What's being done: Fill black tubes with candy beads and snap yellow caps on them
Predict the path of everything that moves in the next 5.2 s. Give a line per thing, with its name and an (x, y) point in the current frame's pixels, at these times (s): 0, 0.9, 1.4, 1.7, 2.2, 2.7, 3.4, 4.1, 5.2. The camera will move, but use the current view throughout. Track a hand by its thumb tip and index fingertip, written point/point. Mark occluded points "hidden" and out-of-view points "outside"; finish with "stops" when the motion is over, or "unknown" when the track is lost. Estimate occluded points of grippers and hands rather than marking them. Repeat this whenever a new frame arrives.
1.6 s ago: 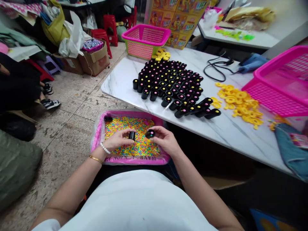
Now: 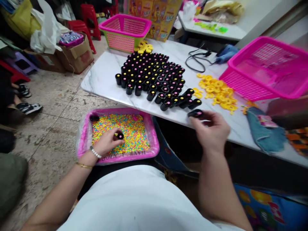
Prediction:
black tube with pink center: (196, 115) (191, 109) stops
black tube with pink center: (119, 136) (126, 140) (128, 139) (128, 139) (137, 139) (137, 139) (174, 135) (206, 110) (206, 110)
black tube: (94, 118) (94, 118) (104, 124) (110, 128) (120, 135) (127, 143) (128, 139) (129, 135) (129, 144)
left hand: (123, 142)/(122, 136) (121, 142)/(124, 143) (102, 121)/(99, 117) (99, 123)/(99, 122) (123, 138)/(122, 134) (128, 147)/(131, 141) unknown
right hand: (188, 119)/(196, 113) (127, 145)/(119, 137) (125, 138)/(125, 140) (128, 142)/(123, 139) (139, 140)/(133, 137) (138, 143)/(134, 135) (172, 136)/(174, 127) (172, 130)/(173, 120) (129, 148)/(125, 142)

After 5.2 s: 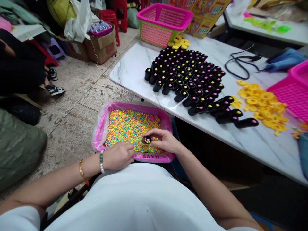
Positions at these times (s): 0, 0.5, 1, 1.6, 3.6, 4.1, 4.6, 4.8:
black tube with pink center: (246, 123) (246, 123) (246, 123) (231, 119) hidden hidden hidden hidden
black tube: (147, 140) (143, 140) (146, 107) (141, 64) (143, 66) stops
pink and green nested baskets: (165, 25) (165, 25) (165, 25) (165, 25) (165, 25) (162, 16) (157, 12) outside
left hand: (133, 158)/(133, 156) (144, 143)/(147, 134) (149, 111)/(145, 103) (146, 65)/(140, 64) unknown
right hand: (148, 144)/(144, 137) (147, 143)/(145, 136) (253, 121)/(282, 108) (224, 116)/(234, 110) (148, 31)/(145, 26) (167, 27)/(166, 18) (162, 7)/(160, 10) outside

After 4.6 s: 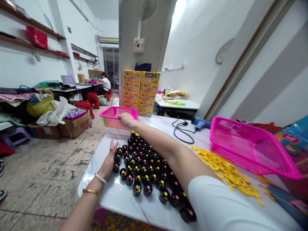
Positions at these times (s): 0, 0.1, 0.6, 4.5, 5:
pink and green nested baskets: (119, 118) (118, 115) (166, 109) (168, 123) (168, 123)
left hand: (112, 146)/(112, 139) (110, 145)/(111, 139) (102, 144)/(107, 140) unknown
right hand: (121, 120)/(120, 120) (125, 116)/(124, 116) (169, 115)/(169, 113) (212, 175)/(209, 174) (204, 175)/(204, 174)

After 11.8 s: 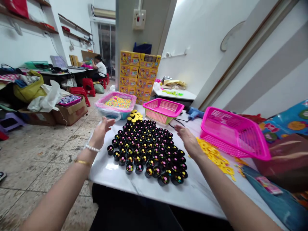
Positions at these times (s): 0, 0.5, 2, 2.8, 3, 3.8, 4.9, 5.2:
left hand: (105, 117)/(116, 121) (115, 113)/(125, 120) (126, 113)/(133, 121) (128, 116)/(131, 122) (129, 117)/(129, 123) (129, 118)/(129, 118) (123, 111)/(130, 121) (123, 111)/(130, 121)

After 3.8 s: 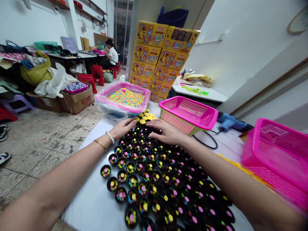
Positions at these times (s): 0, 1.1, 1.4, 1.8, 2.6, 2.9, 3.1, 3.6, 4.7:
cluster of filled black tubes: (159, 176) (155, 174) (154, 172) (154, 171) (153, 168) (151, 168) (150, 168) (155, 171) (149, 164)
left hand: (138, 122)/(138, 120) (130, 111)/(138, 125) (129, 111)/(138, 125) (129, 112)/(138, 126) (122, 115)/(135, 126) (122, 116)/(134, 125) (119, 115)/(133, 124) (104, 113)/(123, 122) (107, 113)/(124, 120)
right hand: (150, 135)/(145, 126) (211, 144)/(193, 144) (204, 141)/(189, 143) (196, 136)/(184, 140) (199, 134)/(183, 138) (195, 132)/(181, 137) (190, 131)/(178, 135) (199, 133)/(182, 135) (213, 135)/(188, 134)

